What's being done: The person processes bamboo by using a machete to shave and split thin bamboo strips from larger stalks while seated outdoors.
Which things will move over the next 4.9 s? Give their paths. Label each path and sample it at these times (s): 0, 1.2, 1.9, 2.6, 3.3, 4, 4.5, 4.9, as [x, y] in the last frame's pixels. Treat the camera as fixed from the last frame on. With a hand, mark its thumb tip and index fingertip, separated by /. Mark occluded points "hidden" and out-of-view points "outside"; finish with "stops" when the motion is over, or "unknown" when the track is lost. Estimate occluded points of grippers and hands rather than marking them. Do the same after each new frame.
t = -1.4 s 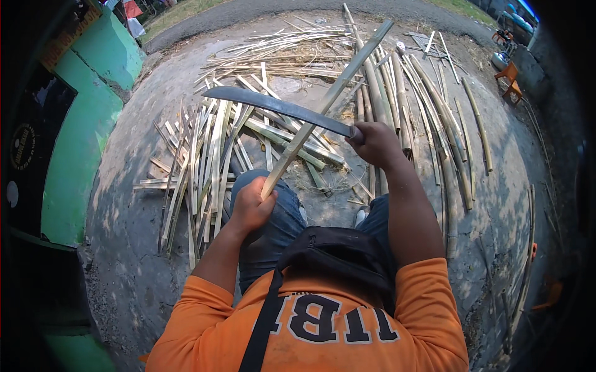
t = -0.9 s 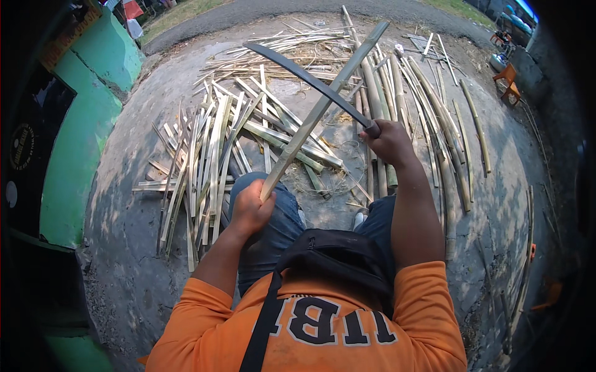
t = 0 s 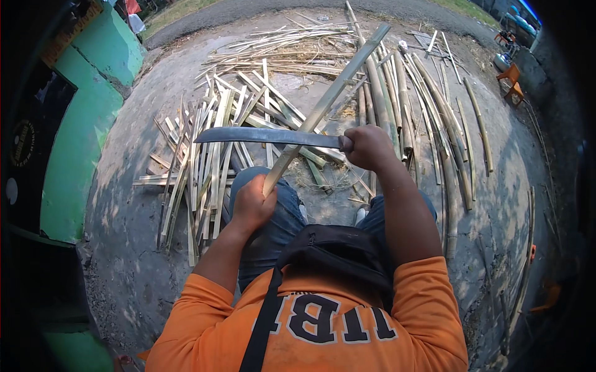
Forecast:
machete: [279, 137] [284, 146] [318, 94] [340, 74] [302, 96] [307, 88] [287, 106] [282, 110]
long flat bamboo strip: [324, 105] [333, 110] [333, 108] [330, 109] [322, 101] [314, 97] [308, 99] [309, 102]
right hand: [345, 146]/[350, 144] [351, 146]/[357, 142] [373, 127]/[376, 125] [377, 124]/[381, 123] [360, 130]/[364, 127] [354, 129]/[360, 129] [342, 134]/[356, 129] [343, 131]/[350, 132]

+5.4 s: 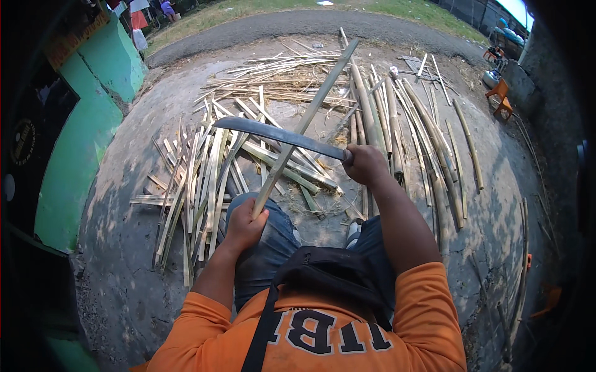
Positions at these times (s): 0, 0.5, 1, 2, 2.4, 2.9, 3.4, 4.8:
machete: [287, 137] [283, 131] [272, 155] [260, 188] [260, 176] [261, 166] [271, 145] [290, 122]
long flat bamboo strip: [304, 125] [304, 127] [305, 127] [302, 127] [301, 127] [302, 125] [297, 123] [313, 133]
right hand: [343, 155]/[349, 157] [341, 154]/[343, 155] [336, 161]/[340, 162] [324, 174]/[328, 172] [329, 170]/[330, 170] [329, 176]/[331, 173] [332, 162]/[335, 164] [345, 149]/[348, 151]

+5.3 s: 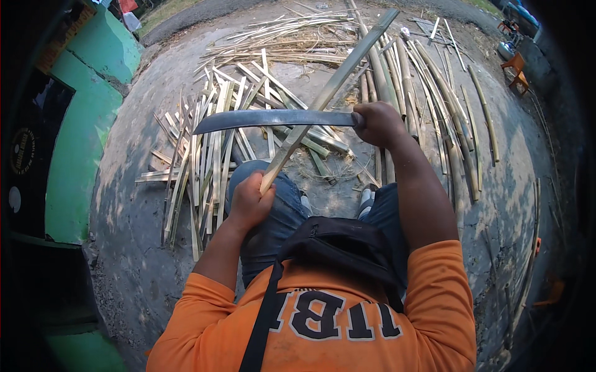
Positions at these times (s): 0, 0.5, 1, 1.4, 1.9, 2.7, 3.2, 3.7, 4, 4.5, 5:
machete: [284, 117] [280, 138] [313, 75] [386, 45] [280, 146] [283, 119] [281, 110] [288, 95] [273, 149] [263, 154] [267, 136]
long flat bamboo strip: [325, 97] [328, 98] [334, 97] [340, 100] [340, 98] [324, 91] [322, 93] [320, 91] [323, 91] [317, 87] [316, 87]
right hand: [354, 116]/[359, 118] [353, 121]/[359, 121] [374, 106]/[380, 106] [390, 100]/[398, 107] [356, 128]/[357, 127] [354, 120]/[357, 122] [353, 119]/[357, 122] [351, 119]/[356, 117] [344, 127]/[348, 127] [335, 133]/[340, 135] [343, 128]/[346, 127]

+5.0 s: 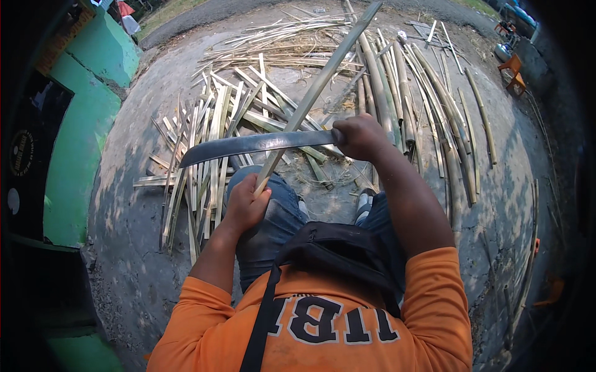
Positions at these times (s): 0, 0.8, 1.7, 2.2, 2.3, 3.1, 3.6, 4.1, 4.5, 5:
machete: [265, 141] [305, 81] [399, 50] [411, 45] [400, 47] [340, 68] [444, 71] [431, 57] [436, 62] [394, 42]
long flat bamboo strip: [314, 92] [320, 98] [347, 115] [351, 113] [345, 112] [341, 109] [358, 116] [315, 103] [284, 82] [270, 161]
left hand: [269, 189]/[263, 185] [270, 192]/[265, 188] [274, 194]/[271, 189] [274, 196]/[272, 192] [274, 195]/[272, 191] [271, 196]/[268, 191] [277, 201]/[268, 196] [255, 198]/[243, 195] [240, 209]/[230, 202] [257, 221]/[253, 223]
right hand: [341, 133]/[344, 132] [360, 116]/[367, 117] [403, 101]/[410, 105] [404, 104]/[409, 108] [399, 105]/[405, 109] [387, 110]/[397, 113] [419, 101]/[418, 114] [412, 101]/[415, 113] [413, 101]/[415, 113] [398, 102]/[404, 106]

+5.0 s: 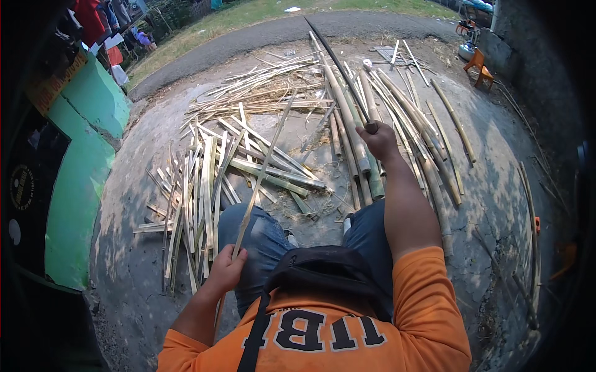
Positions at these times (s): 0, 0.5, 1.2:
machete: [346, 74] [245, 196] [243, 175]
long flat bamboo strip: [253, 197] [262, 169] [257, 165]
left hand: [247, 250]/[245, 252] [262, 235]/[251, 229] [262, 230]/[250, 227]
right hand: [358, 128]/[364, 130] [301, 185]/[310, 177] [301, 176]/[307, 173]

